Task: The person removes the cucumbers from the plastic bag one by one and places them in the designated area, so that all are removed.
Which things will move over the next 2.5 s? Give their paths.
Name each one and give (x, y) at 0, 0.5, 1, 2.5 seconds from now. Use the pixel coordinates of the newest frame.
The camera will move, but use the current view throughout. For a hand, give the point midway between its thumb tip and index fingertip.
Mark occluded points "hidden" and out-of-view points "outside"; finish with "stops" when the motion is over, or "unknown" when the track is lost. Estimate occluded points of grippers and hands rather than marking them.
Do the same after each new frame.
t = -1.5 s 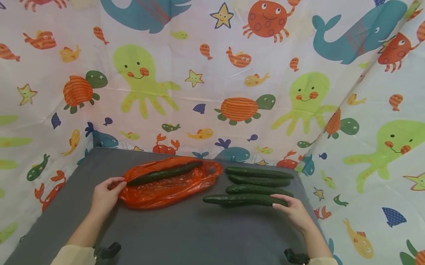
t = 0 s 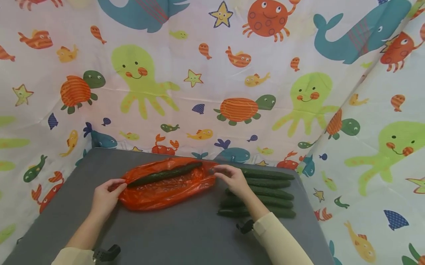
dark green cucumber: (165, 174) (165, 174) (164, 174) (187, 173)
right hand: (217, 171) (197, 165) (197, 166) (223, 164)

